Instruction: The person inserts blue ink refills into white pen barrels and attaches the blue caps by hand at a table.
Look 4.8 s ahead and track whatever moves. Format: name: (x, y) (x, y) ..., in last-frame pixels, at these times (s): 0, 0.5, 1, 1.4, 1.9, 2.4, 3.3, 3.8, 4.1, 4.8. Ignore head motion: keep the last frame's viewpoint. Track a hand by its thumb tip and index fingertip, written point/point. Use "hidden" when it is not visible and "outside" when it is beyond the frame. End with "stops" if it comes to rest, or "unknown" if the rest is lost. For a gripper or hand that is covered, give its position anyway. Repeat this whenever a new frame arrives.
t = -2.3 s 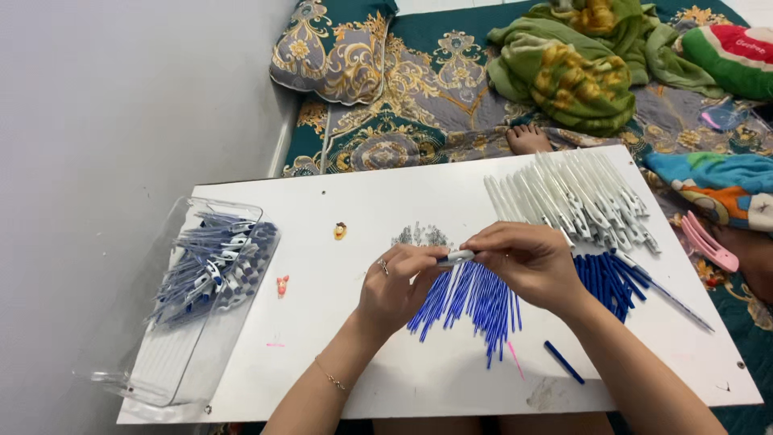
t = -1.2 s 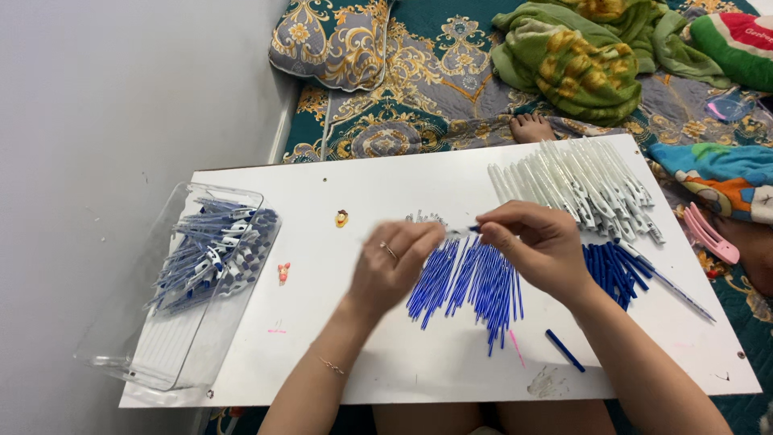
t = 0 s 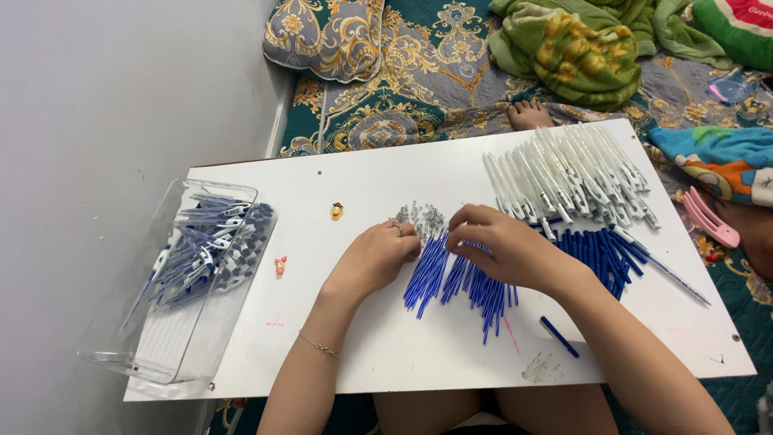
thin blue ink refill: hidden (453, 220) (450, 220) (448, 219) (450, 215) (439, 209) (415, 206) (424, 193) (392, 188) (418, 186)
white pen barrel: hidden hidden hidden hidden hidden hidden hidden (502, 172) (501, 241) (432, 238)
left hand: (416, 258)/(415, 253) (419, 247)/(421, 238) (415, 240)/(415, 235) (416, 237)/(410, 234) (424, 233)/(423, 223) (435, 229)/(439, 222) (437, 222)/(439, 217) (442, 223)/(447, 212) (408, 202)/(412, 193) (422, 210)/(442, 211)
right hand: (456, 250)/(449, 249) (454, 222)/(453, 214) (452, 222)/(452, 216) (452, 221)/(450, 215) (454, 218)/(453, 211) (491, 207)/(495, 188) (504, 206)/(514, 199) (503, 191)/(509, 174) (465, 223)/(469, 224) (449, 240)/(432, 241)

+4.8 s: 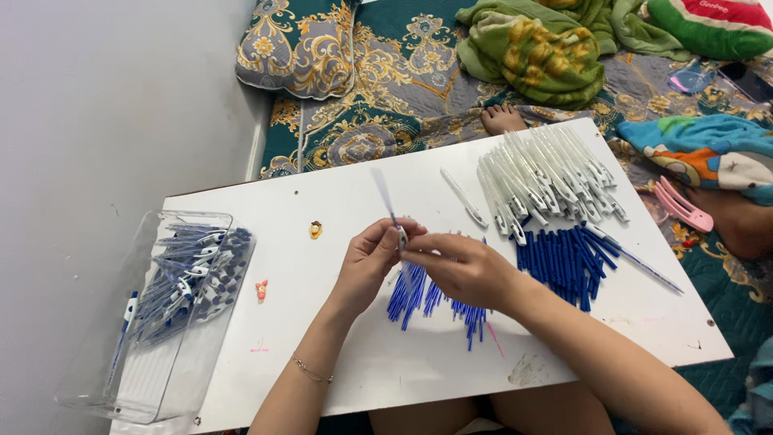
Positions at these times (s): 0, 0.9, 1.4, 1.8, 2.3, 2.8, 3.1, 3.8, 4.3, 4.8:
white pen barrel: (405, 255) (396, 248) (402, 250) (402, 248) (400, 247) (401, 251) (397, 247) (177, 255) hidden hidden
dark blue pen cap: hidden (500, 290) (452, 234) (445, 235) (439, 235) (430, 242) (429, 239) hidden hidden hidden
left hand: (393, 228)/(414, 226) (415, 247)/(415, 230) (420, 245)/(410, 253) (417, 244)/(411, 253) (415, 240)/(406, 253) (413, 242)/(401, 266) (414, 245)/(388, 257) (183, 255)/(197, 244) (360, 241)/(380, 242) (374, 260)/(386, 258)
right hand: (420, 256)/(403, 258) (491, 281)/(486, 280) (464, 234)/(465, 222) (455, 238)/(455, 228) (449, 237)/(447, 226) (432, 248)/(431, 240) (435, 239)/(426, 234) (428, 237)/(418, 232) (422, 278)/(414, 278) (423, 244)/(419, 243)

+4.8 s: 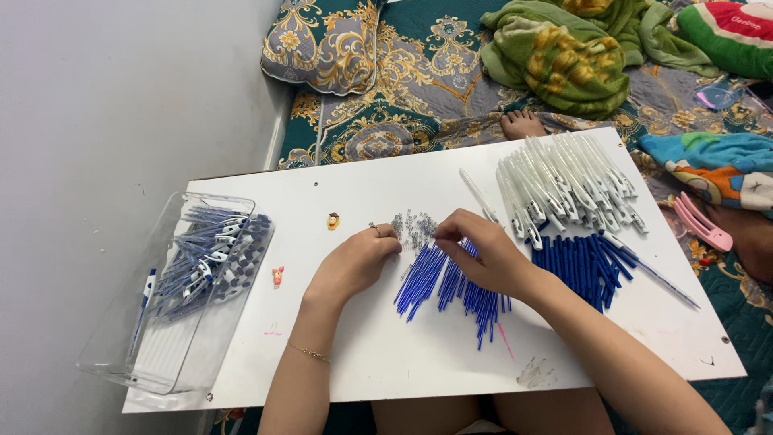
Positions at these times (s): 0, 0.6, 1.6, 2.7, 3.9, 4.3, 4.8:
thin blue ink refill: hidden (457, 221) (435, 217) (391, 199) (410, 209) hidden hidden
white pen barrel: hidden hidden hidden (459, 276) (426, 273) (424, 278) (425, 260)
left hand: (389, 254)/(401, 253) (410, 248)/(413, 243) (429, 244)/(432, 237) (412, 223)/(417, 216) (423, 249)/(430, 223) (431, 251)/(437, 237) (446, 275)/(441, 254)
right hand: (439, 241)/(435, 240) (440, 236)/(439, 228) (482, 213)/(491, 202) (439, 262)/(447, 266) (553, 263)/(559, 257) (553, 261)/(562, 276) (556, 230)/(560, 199)

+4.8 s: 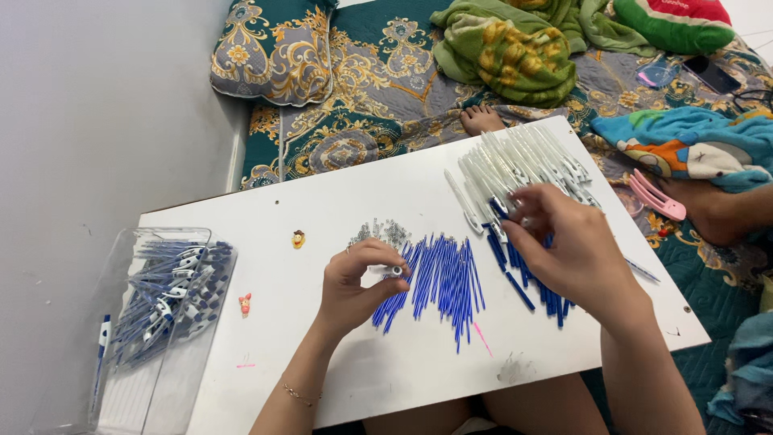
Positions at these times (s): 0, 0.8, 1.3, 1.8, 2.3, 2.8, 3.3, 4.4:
white pen barrel: (390, 273) (393, 264) (394, 262) (395, 262) (287, 242) (160, 265) hidden hidden
dark blue pen cap: (501, 210) (432, 240) (429, 241) (423, 250) hidden hidden hidden hidden
left hand: (413, 285)/(406, 266) (413, 263)/(406, 242) (414, 262)/(400, 245) (411, 263)/(398, 249) (349, 228)/(358, 222) (167, 312)/(184, 274) (364, 262)/(368, 258) (400, 258)/(402, 258)
right hand: (514, 228)/(515, 197) (433, 243)/(424, 222) (425, 246)/(417, 224) (425, 251)/(409, 233) (428, 241)/(415, 206) (409, 280)/(395, 272) (412, 261)/(408, 262) (416, 244)/(411, 237)

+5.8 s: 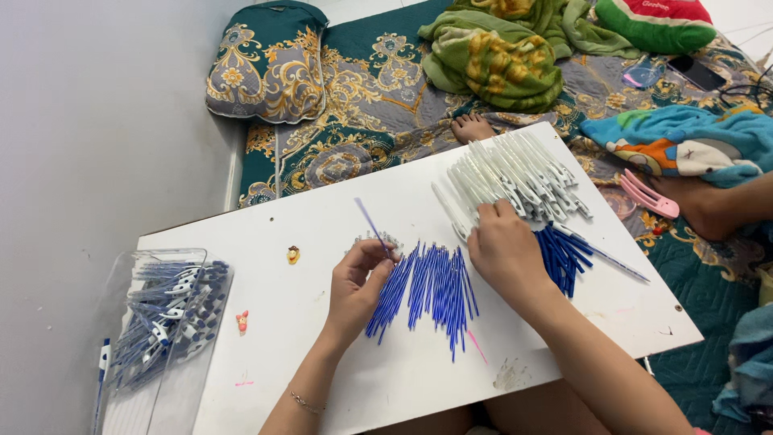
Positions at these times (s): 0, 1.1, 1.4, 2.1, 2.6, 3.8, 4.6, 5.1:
thin blue ink refill: (374, 228) (357, 243) (345, 215) (367, 238) hidden hidden hidden hidden
white pen barrel: hidden (422, 311) (399, 291) (372, 279) (376, 277) (388, 272) stops
left hand: (390, 260)/(394, 248) (384, 269)/(392, 261) (367, 253)/(379, 246) (361, 256)/(370, 243) (363, 254)/(373, 241) (405, 270)/(405, 259) (401, 270)/(394, 255) (401, 269)/(394, 254)
right hand: (478, 231)/(482, 216) (403, 298)/(396, 302) (415, 266)/(405, 267) (481, 251)/(489, 250) (475, 244)/(479, 243) (435, 257)/(432, 247) (419, 261)/(411, 257) (417, 261)/(409, 257)

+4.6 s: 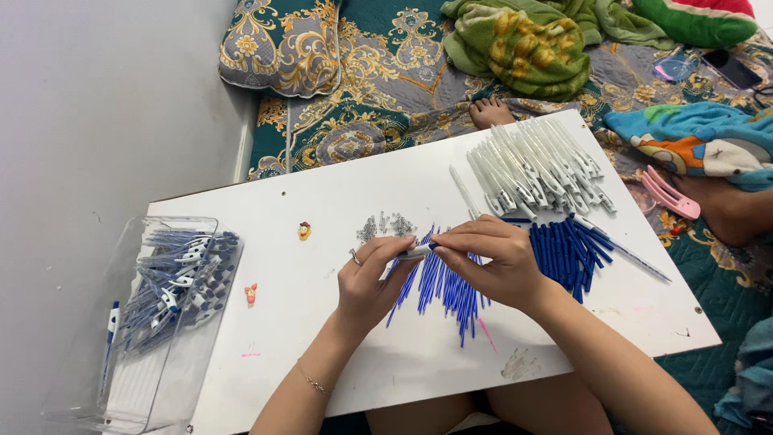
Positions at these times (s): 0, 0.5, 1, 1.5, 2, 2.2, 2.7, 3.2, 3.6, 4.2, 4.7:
white pen barrel: (405, 255) (404, 253) (196, 206) (169, 258) hidden hidden hidden hidden hidden hidden hidden
dark blue pen cap: (434, 245) (432, 244) (268, 211) hidden hidden hidden hidden hidden hidden hidden hidden
thin blue ink refill: hidden hidden hidden hidden hidden (436, 226) (428, 237) (414, 234) (405, 267) (417, 270) (368, 213)
white pen barrel: (466, 196) (466, 196) (466, 196) (466, 196) (466, 196) (466, 196) (466, 196) (466, 196) (464, 196) (474, 174) (430, 216)
left hand: (418, 254)/(413, 238) (418, 252)/(413, 236) (223, 216)/(234, 208) (179, 282)/(187, 242) (377, 280)/(376, 277) (373, 270)/(369, 275) (395, 261)/(395, 261) (408, 254)/(413, 244) (397, 278)/(411, 269) (408, 286)/(410, 277) (367, 219)/(390, 227)
right hand: (438, 245)/(431, 240) (436, 245)/(428, 240) (440, 233)/(428, 225) (412, 279)/(398, 274) (418, 251)/(411, 249) (437, 231)/(435, 229) (428, 243)/(422, 237) (419, 242)/(415, 234) (465, 214)/(474, 202) (465, 215)/(463, 202) (415, 260)/(410, 255)

